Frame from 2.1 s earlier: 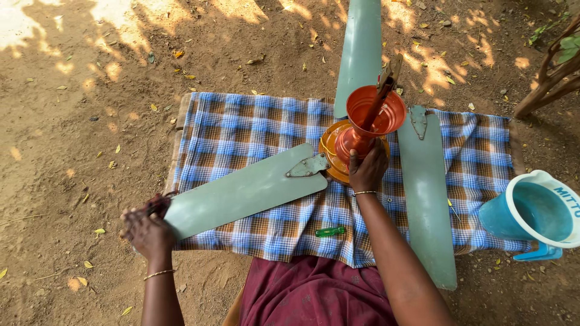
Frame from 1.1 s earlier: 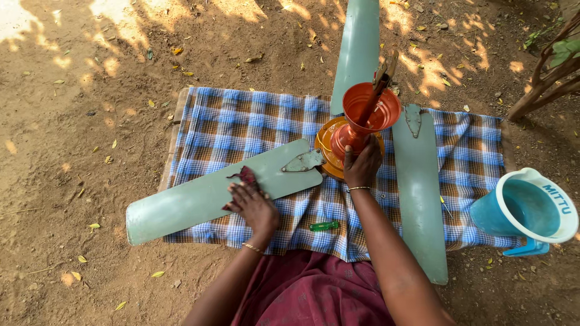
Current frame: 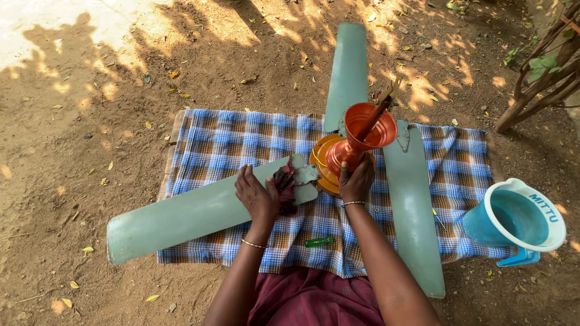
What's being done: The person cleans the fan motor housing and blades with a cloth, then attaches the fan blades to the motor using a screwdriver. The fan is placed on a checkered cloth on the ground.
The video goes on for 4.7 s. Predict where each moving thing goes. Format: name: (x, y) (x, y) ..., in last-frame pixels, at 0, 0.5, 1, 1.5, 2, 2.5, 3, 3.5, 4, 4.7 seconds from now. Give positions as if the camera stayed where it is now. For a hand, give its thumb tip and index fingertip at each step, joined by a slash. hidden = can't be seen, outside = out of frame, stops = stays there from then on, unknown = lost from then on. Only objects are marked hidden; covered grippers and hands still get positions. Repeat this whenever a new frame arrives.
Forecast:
dark maroon cleaning rag: (285, 186) (265, 193) (228, 205) (149, 225) (146, 231) (146, 229) (176, 202) (240, 180) (270, 186) (343, 196)
left hand: (274, 179)/(254, 166) (296, 187)/(287, 166) (235, 197)/(222, 181) (153, 217)/(129, 213) (130, 218)/(125, 224) (133, 213)/(111, 218) (211, 196)/(194, 183) (274, 175)/(256, 161) (282, 202)/(269, 183) (355, 233)/(356, 204)
right hand: (343, 161)/(367, 149) (339, 163)/(365, 150) (339, 164)/(364, 150) (339, 164)/(364, 150) (340, 165)/(365, 150) (340, 166)/(365, 151) (339, 165)/(364, 151) (338, 165)/(363, 152) (339, 166)/(364, 153) (366, 221)/(354, 198)

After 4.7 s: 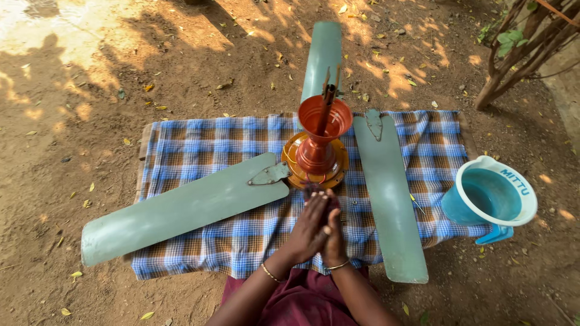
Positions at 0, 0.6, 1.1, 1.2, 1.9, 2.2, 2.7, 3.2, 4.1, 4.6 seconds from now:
dark maroon cleaning rag: (314, 191) (337, 167) (342, 148) (341, 147) (335, 182) (325, 191) (355, 179) (345, 158) (345, 159) (289, 174)
left hand: (328, 226)/(325, 198) (324, 181)/(289, 154) (330, 187)/(293, 156) (330, 188)/(293, 155) (330, 185)/(293, 154) (330, 183)/(293, 153) (312, 189)/(284, 167) (313, 191)/(288, 169) (314, 192)/(287, 169) (302, 190)/(287, 168)
right hand: (339, 213)/(327, 192) (332, 181)/(339, 164) (340, 145)/(337, 143) (338, 143)/(336, 145) (340, 183)/(348, 170) (328, 196)/(340, 181) (359, 180)/(364, 171) (346, 158)/(342, 144) (346, 176)/(345, 168) (299, 195)/(291, 183)

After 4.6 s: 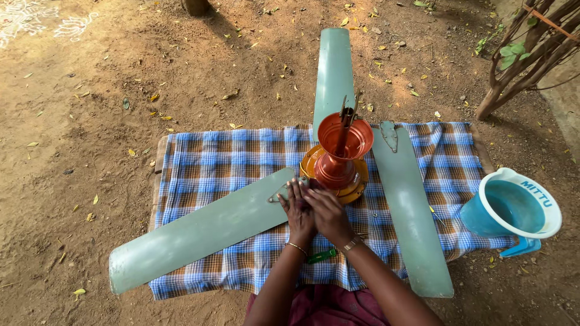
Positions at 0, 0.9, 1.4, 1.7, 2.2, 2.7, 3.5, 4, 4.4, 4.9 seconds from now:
dark maroon cleaning rag: (310, 187) (306, 170) (378, 194) (372, 230) (347, 259) stops
metal bolt: (359, 237) (359, 237) (359, 237) (359, 237) (359, 237) (359, 237) (340, 221) (326, 181) (336, 111) (338, 108)
small metal nut: hidden hidden hidden hidden (373, 222) (377, 225) (351, 225) hidden hidden hidden
left hand: (317, 201)/(302, 180) (316, 203)/(300, 182) (318, 205)/(301, 185) (307, 201)/(304, 188) (296, 229)/(296, 226) (318, 243)/(314, 233) (346, 224)/(341, 222) (330, 182)/(331, 180) (329, 118)/(327, 112) (334, 114)/(332, 107)
right hand: (316, 208)/(308, 195) (303, 193)/(301, 179) (379, 207)/(369, 191) (348, 226)/(346, 216) (375, 224)/(370, 211) (380, 228)/(377, 224) (351, 228)/(353, 221) (358, 176)/(359, 170) (359, 111)/(353, 101) (353, 115)/(349, 103)

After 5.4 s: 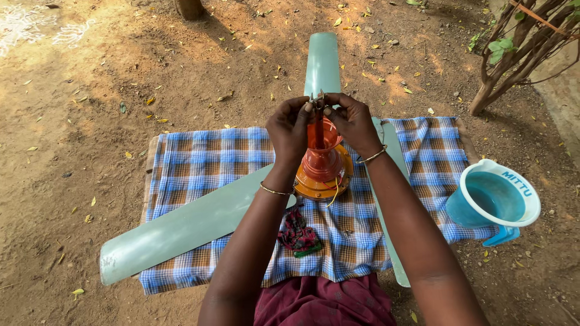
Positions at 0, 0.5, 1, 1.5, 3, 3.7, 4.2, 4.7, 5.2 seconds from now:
metal bolt: (313, 101) (318, 97) (332, 93) (336, 94) (344, 96) stops
small metal nut: hidden hidden (346, 109) (346, 94) (351, 96) stops
left hand: (311, 104)/(308, 99) (331, 106)/(309, 84) (336, 103)/(321, 80) (340, 106)/(323, 78) (346, 107)/(333, 82) stops
right hand: (324, 110)/(320, 98) (328, 113)/(323, 99) (358, 104)/(360, 98) (346, 100)/(347, 88) (355, 92)/(354, 99) (396, 93)/(365, 89) (395, 94)/(362, 88) (353, 102)/(357, 94) (353, 95)/(356, 97)

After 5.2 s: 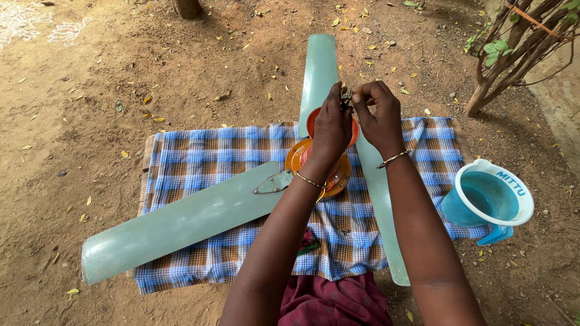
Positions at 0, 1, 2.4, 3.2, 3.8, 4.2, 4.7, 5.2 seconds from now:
pale green detached fan blade: (381, 204) (381, 204) (390, 198) (407, 221) (415, 223) (393, 240) (387, 243) (384, 242)
metal bolt: (347, 96) (347, 98) (327, 91) stops
small metal nut: (352, 97) (352, 98) (332, 91) stops
left hand: (350, 108)/(337, 82) (351, 110)/(340, 86) (322, 235)/(324, 217) (342, 262)/(349, 235) (370, 217)/(366, 205) (370, 214)/(372, 214) (359, 223)/(365, 222) (360, 225)/(360, 219)
right hand: (353, 94)/(357, 96) (355, 85)/(358, 110) (376, 226)/(413, 204) (429, 245)/(443, 235) (441, 287)/(443, 281) (413, 294)/(417, 285) (405, 232)/(416, 229) (401, 231)/(401, 237)

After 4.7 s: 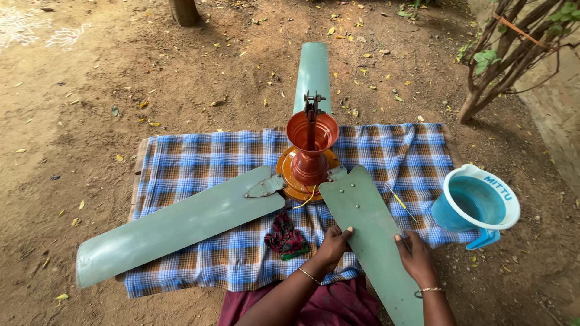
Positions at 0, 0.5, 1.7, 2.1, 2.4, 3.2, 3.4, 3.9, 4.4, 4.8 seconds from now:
pale green detached fan blade: (379, 246) (376, 246) (400, 249) (399, 254) (398, 256) (394, 256) stops
left hand: (351, 227)/(357, 226) (352, 229)/(353, 223) (312, 198)/(300, 187) (319, 181)/(292, 158) (319, 181)/(290, 158) (320, 194)/(291, 161) (321, 197)/(290, 161) (323, 206)/(292, 162) stops
right hand: (396, 235)/(408, 233) (392, 235)/(392, 240) (429, 250)/(434, 253) (427, 254)/(432, 258) (425, 255)/(429, 259) (420, 255)/(425, 259) (418, 254)/(423, 259) (413, 250)/(417, 254) (413, 248)/(417, 252) (416, 244)/(420, 246)

